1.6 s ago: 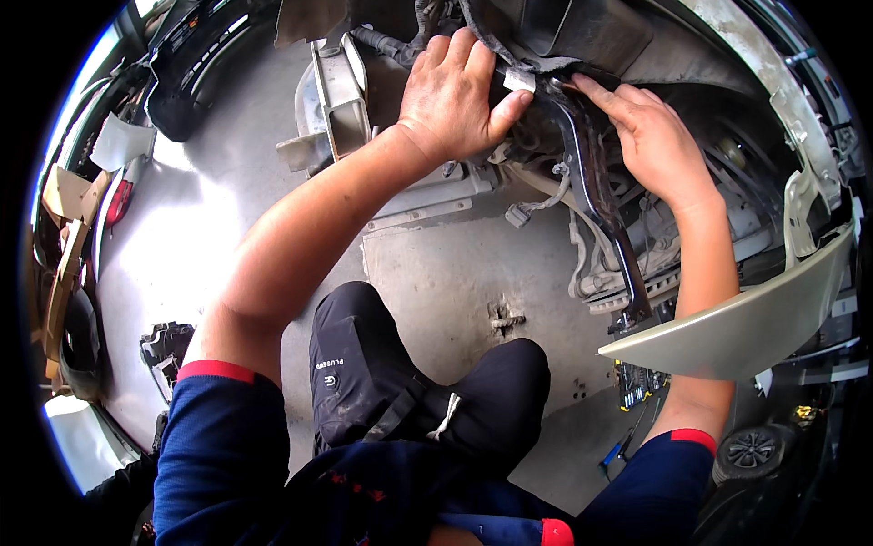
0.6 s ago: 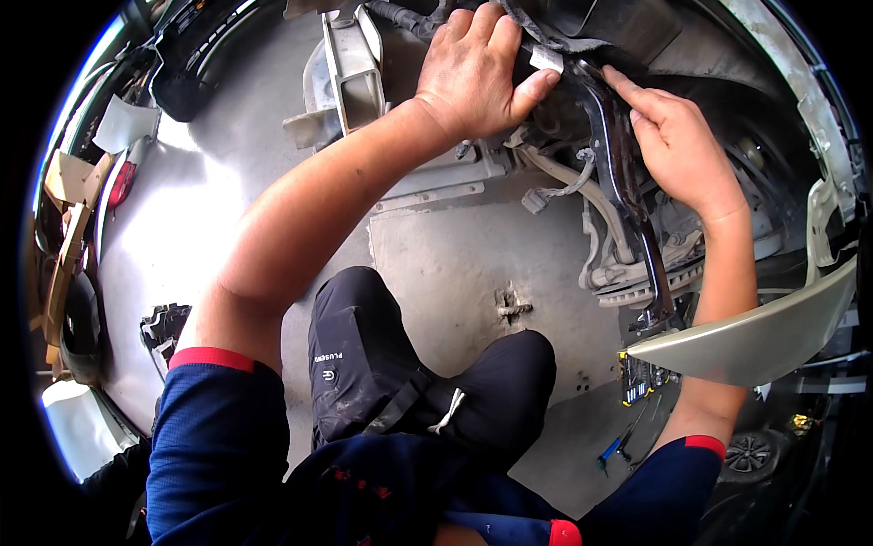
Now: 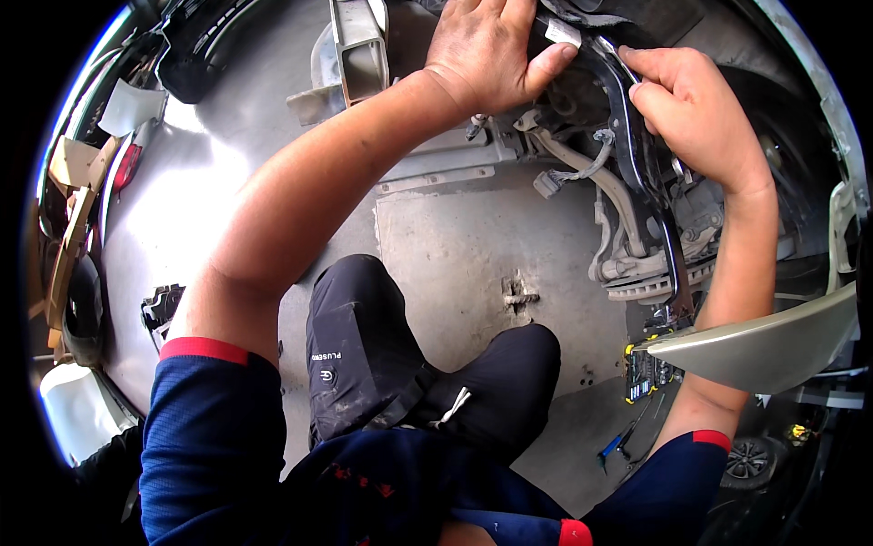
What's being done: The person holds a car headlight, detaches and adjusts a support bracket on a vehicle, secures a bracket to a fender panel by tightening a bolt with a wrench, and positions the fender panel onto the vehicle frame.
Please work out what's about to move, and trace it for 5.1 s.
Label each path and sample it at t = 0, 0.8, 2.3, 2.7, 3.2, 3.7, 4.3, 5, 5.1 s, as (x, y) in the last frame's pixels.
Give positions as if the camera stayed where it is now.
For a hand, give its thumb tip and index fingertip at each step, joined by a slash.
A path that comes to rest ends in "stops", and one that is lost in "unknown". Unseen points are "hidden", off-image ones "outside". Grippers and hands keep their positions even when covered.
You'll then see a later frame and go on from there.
silver wrench: (611, 49) (512, 300) (588, 28) (603, 44) (625, 51) (569, 20) (581, 18) (599, 30) (582, 24)
left hand: (567, 46)/outside outside (547, 7)/(580, 16) (536, 9)/(586, 21) (539, 11)/(580, 16) (535, 11)/(577, 17) (537, 6)/(574, 7) (537, 10)/(567, 13) (544, 12)/(569, 16)
right hand: (637, 87)/(606, 58) (520, 312)/(517, 287) (594, 40)/(600, 47) (617, 56)/(632, 62) (631, 69)/(663, 70) (562, 37)/(584, 41) (584, 28)/(602, 38) (591, 40)/(611, 47) (575, 40)/(600, 51)

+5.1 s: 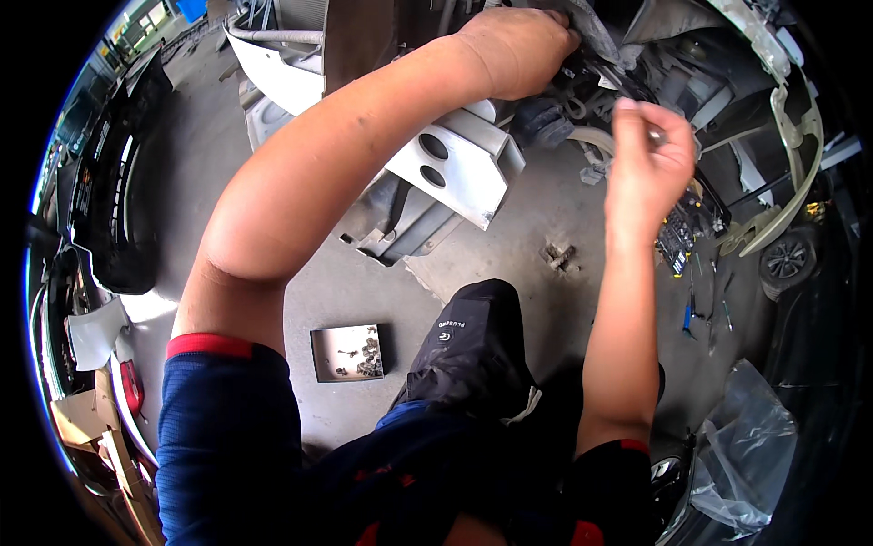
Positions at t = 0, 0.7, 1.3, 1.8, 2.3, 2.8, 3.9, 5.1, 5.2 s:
silver wrench: (614, 83) (585, 106) (648, 105) (617, 118) (640, 102) (630, 98) (630, 80) hidden hidden
left hand: (548, 53)/(558, 44) (554, 81)/(578, 36) (541, 64)/(566, 32) (546, 69)/(572, 36) (547, 60)/(571, 41) (542, 59)/(568, 45) (546, 55)/(585, 41) (560, 63)/(581, 43) (552, 66)/(574, 45)
right hand: (618, 104)/(633, 105) (562, 91)/(580, 96) (645, 114)/(651, 117) (600, 95)/(616, 108) (646, 115)/(657, 125) (654, 120)/(655, 128) (637, 75)/(628, 115) (581, 36)/(535, 49) (574, 35)/(526, 46)

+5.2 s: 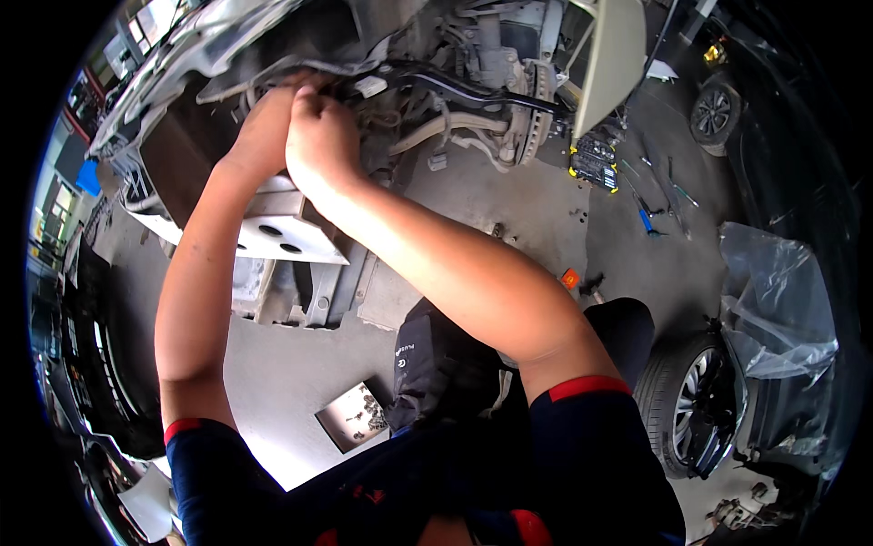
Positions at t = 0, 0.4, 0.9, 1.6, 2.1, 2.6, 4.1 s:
silver wrench: hidden hidden (431, 225) (508, 300) (537, 329) stops
black metal support bracket: (467, 93) (467, 93) (467, 93) (467, 93) (470, 97) (465, 97) (551, 132)
gray-green fender panel: (614, 57) (614, 57) (614, 57) (614, 57) (607, 60) (616, 49) (617, 76)
left hand: (322, 114)/(331, 85) (303, 122)/(317, 92) (290, 121)/(301, 92) (291, 128)/(300, 103) (296, 122)/(310, 95) (284, 128)/(287, 102) (543, 141)/(550, 121)
right hand: (307, 87)/(294, 116) (301, 106)/(289, 134) (445, 264)/(459, 266) (591, 184)/(575, 181) (616, 94)/(587, 79) (615, 96)/(596, 87) (615, 92)/(597, 80)

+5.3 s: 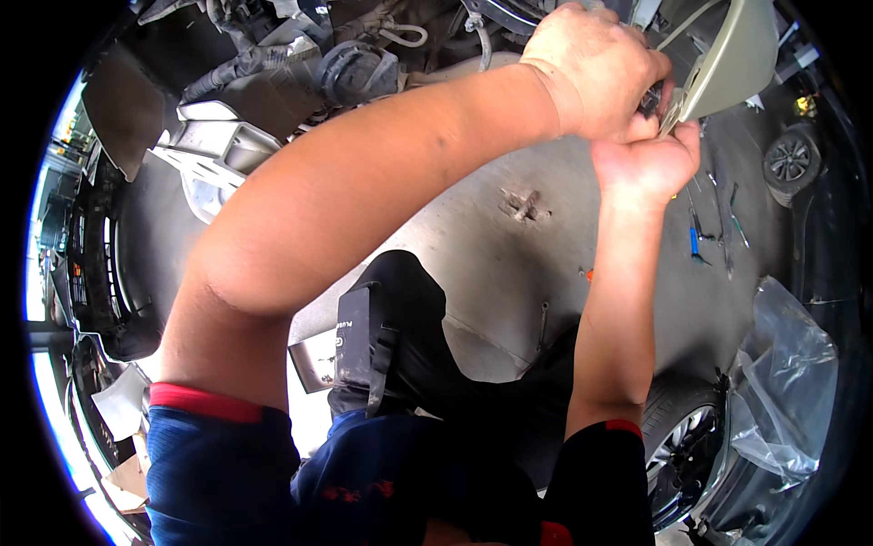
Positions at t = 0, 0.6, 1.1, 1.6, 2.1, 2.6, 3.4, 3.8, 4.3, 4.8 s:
black metal support bracket: (525, 19) (507, 16) (514, 24) (511, 27) (484, 10) (475, 6) outside hidden hidden hidden
gray-green fender panel: (737, 57) (741, 54) (756, 70) (754, 67) (726, 40) (720, 36) (640, 30) (671, 27) (715, 52) (733, 58)
left hand: (645, 101)/(640, 76) (643, 108)/(644, 83) (644, 121)/(640, 98) (629, 126)/(634, 103) (619, 114)/(619, 72) (598, 97)/(623, 55) (622, 106)/(642, 80) (632, 95)/(631, 69) (563, 118)/(591, 75) (583, 117)/(596, 91)
right hand: (684, 106)/(659, 59) (713, 111)/(683, 72) (694, 109)/(671, 99) (686, 114)/(662, 80) (676, 97)/(645, 42) (658, 98)/(641, 71) (658, 96)/(637, 84) (701, 68)/(674, 86) (717, 78)/(677, 57) (721, 76)/(676, 58)

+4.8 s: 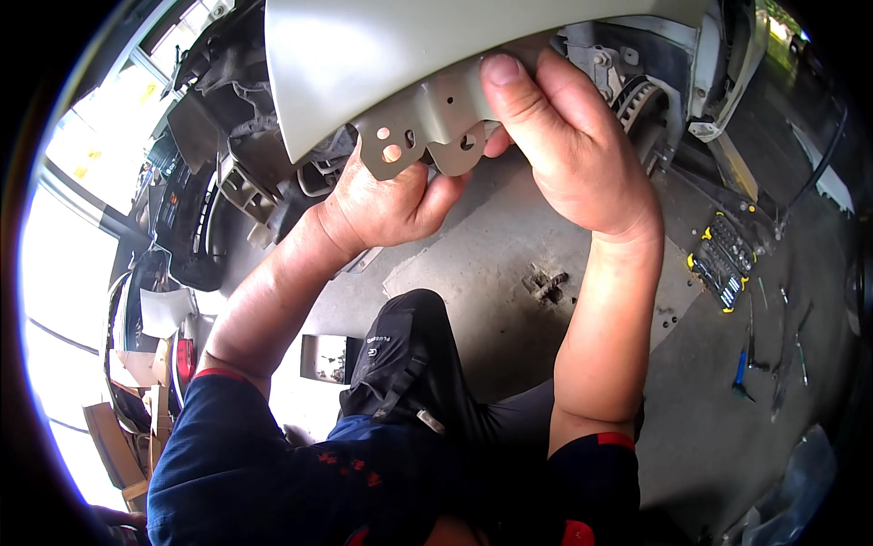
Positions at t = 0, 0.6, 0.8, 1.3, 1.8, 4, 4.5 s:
gray-green fender panel: (396, 41) (372, 45) (372, 42) (381, 42) (456, 0) hidden hidden
left hand: (448, 177)/(465, 148) (478, 171)/(472, 122) (470, 166)/(463, 125) (468, 160)/(464, 128) (480, 167)/(470, 135) (545, 278)/(599, 269) (600, 165)/(635, 120)
right hand: (488, 65)/(465, 78) (478, 60)/(456, 69) (476, 54)/(453, 60) (485, 51)/(452, 40) (500, 50)/(470, 34) unknown

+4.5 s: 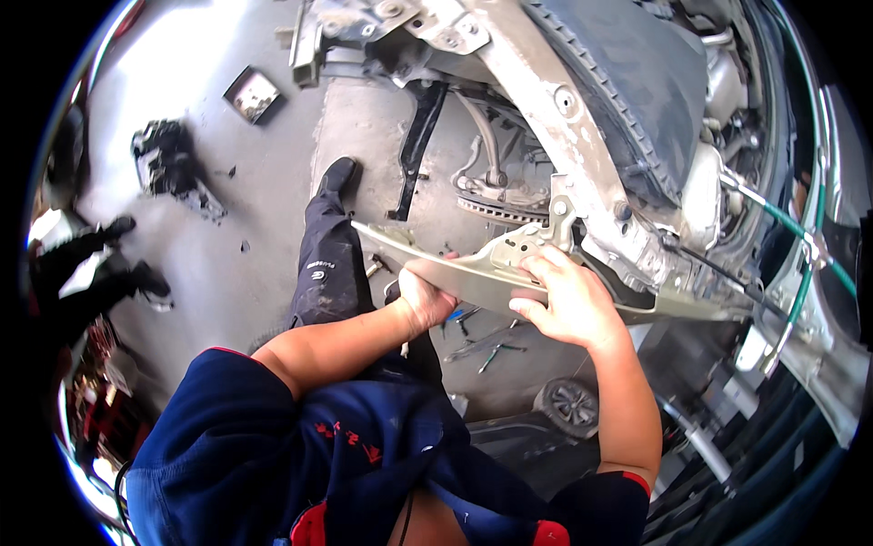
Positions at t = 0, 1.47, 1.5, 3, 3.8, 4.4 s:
gray-green fender panel: (539, 293) (572, 303) (573, 299) (580, 271) stops
left hand: (432, 252)/(463, 254) (405, 257)/(412, 264) (393, 260)/(397, 268) (482, 197)/(458, 177) (480, 221)/(480, 193) (463, 209)/(457, 182)
right hand: (518, 306)/(529, 268) (459, 241)/(463, 225) (485, 246)/(486, 229) (514, 262)/(510, 246) (511, 259)/(506, 240) (511, 257)/(506, 240)

